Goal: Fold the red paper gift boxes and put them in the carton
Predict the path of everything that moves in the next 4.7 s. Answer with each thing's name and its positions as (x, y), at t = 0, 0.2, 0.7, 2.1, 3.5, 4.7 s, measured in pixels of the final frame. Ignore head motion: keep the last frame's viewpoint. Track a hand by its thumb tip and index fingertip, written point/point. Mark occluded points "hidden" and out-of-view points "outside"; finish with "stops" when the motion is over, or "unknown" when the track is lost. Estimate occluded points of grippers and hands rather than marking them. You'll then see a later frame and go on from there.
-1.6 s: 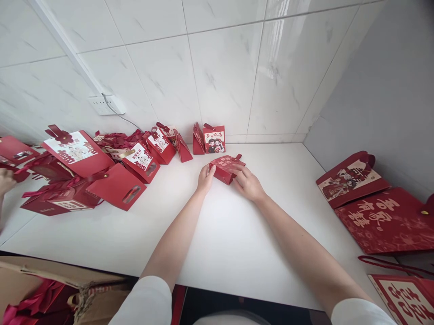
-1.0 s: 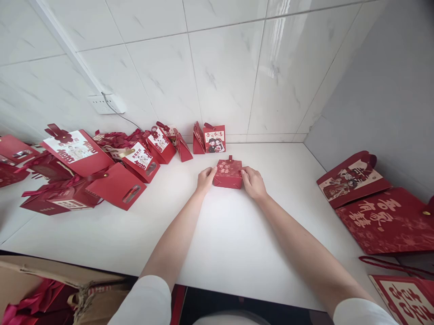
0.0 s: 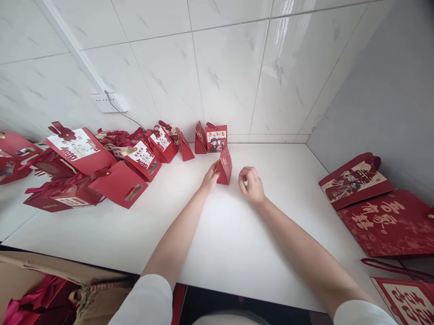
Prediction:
red gift box with gold characters and floral print: (224, 166) (232, 174) (230, 175) (227, 165) (235, 165) (231, 163)
left hand: (219, 173)/(219, 162) (215, 171)/(218, 170) (220, 173)/(226, 170) (218, 169)/(216, 167) (222, 175)/(222, 176) (230, 181)/(229, 183)
right hand: (241, 178)/(238, 176) (248, 172)/(248, 167) (247, 170)/(245, 173) (238, 176)/(238, 167) (234, 180)/(236, 183) (241, 176)/(241, 178)

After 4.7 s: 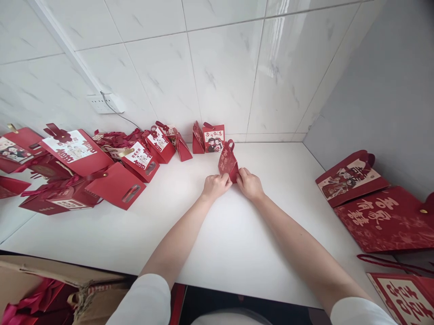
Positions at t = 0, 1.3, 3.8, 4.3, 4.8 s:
red gift box with gold characters and floral print: (229, 162) (216, 194) hidden hidden hidden
left hand: (228, 180)/(227, 183) (210, 181)/(217, 174) unknown
right hand: (239, 175)/(238, 177) (248, 167)/(243, 167) (244, 180)/(243, 182) (240, 180)/(238, 183) (238, 180)/(236, 183)

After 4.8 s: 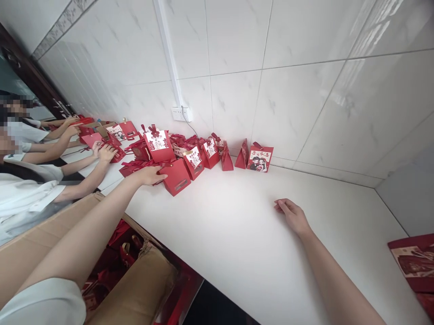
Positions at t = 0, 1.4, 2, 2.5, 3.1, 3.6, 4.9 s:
plain red gift box with slot window: (176, 176) (263, 192) (269, 193) (267, 189) (270, 183) stops
left hand: (170, 176)/(167, 170) (256, 193)/(248, 188) (260, 196)/(264, 191) (252, 183)/(257, 183) (262, 191)/(258, 184) (259, 194)/(257, 191) (261, 195)/(261, 191)
right hand: (279, 201)/(275, 204) (280, 196)/(283, 196) (287, 195)/(285, 202) (286, 194)/(278, 190) (300, 193)/(292, 194) (283, 197)/(277, 196) (278, 200)/(276, 196)

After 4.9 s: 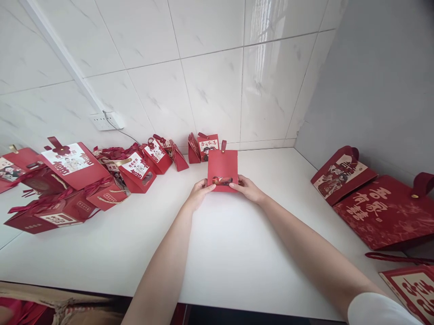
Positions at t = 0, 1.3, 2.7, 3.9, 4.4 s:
left hand: (216, 184)/(216, 181) (220, 185)/(216, 184) (221, 184)/(217, 184) (219, 190)/(216, 193) (219, 190)/(217, 194)
right hand: (232, 183)/(230, 181) (228, 187)/(232, 192) (229, 185)/(231, 189) (231, 186)/(233, 189) (230, 184)/(235, 191)

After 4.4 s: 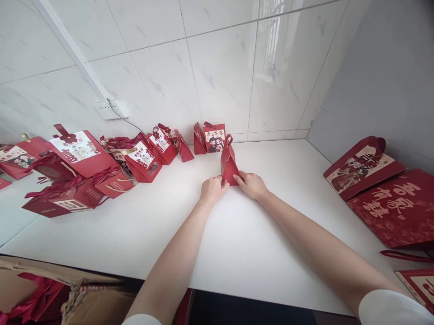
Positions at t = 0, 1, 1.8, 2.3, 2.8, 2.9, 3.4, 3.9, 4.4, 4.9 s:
plain red gift box with slot window: (229, 165) (231, 164) (235, 158) (233, 158) (228, 166) (229, 165) (228, 178) (222, 191) stops
left hand: (225, 181)/(222, 185) (224, 180)/(224, 182) (217, 171)/(216, 167) (227, 177)/(223, 168) (214, 166)/(217, 170) (213, 166)/(217, 171) (219, 170)/(217, 161) (215, 170)/(209, 183) stops
right hand: (235, 176)/(241, 182) (237, 174)/(240, 181) (233, 183)/(236, 190) (247, 164)/(243, 162) (238, 167)/(235, 168) (239, 166)/(235, 168) (243, 169)/(245, 161) (229, 182)/(219, 180) (222, 185)/(219, 173) (225, 182)/(218, 177)

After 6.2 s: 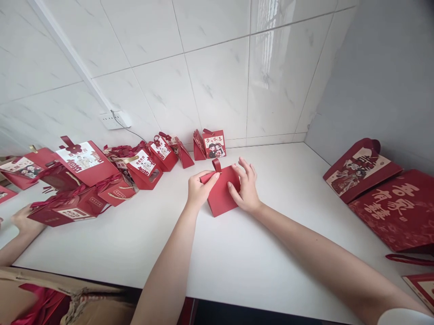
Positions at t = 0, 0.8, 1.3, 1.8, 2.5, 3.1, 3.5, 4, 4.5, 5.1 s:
plain red gift box with slot window: (222, 190) (224, 169) stops
left hand: (219, 174)/(220, 176) (214, 173)/(216, 170) (214, 173)/(217, 173) (214, 174)/(210, 169) (220, 177)/(223, 170) (221, 182)/(220, 188) (219, 185)/(218, 186) (223, 184)/(221, 190) (223, 184)/(221, 187) (222, 190)/(221, 193)
right hand: (231, 183)/(232, 167) (235, 173)/(234, 173) (237, 170)/(240, 177) (239, 171)/(237, 176) (233, 178)/(241, 184) (234, 183)/(239, 187) (232, 184)/(238, 189) (236, 182)/(239, 186) (237, 181)/(239, 186) (235, 186)/(237, 186)

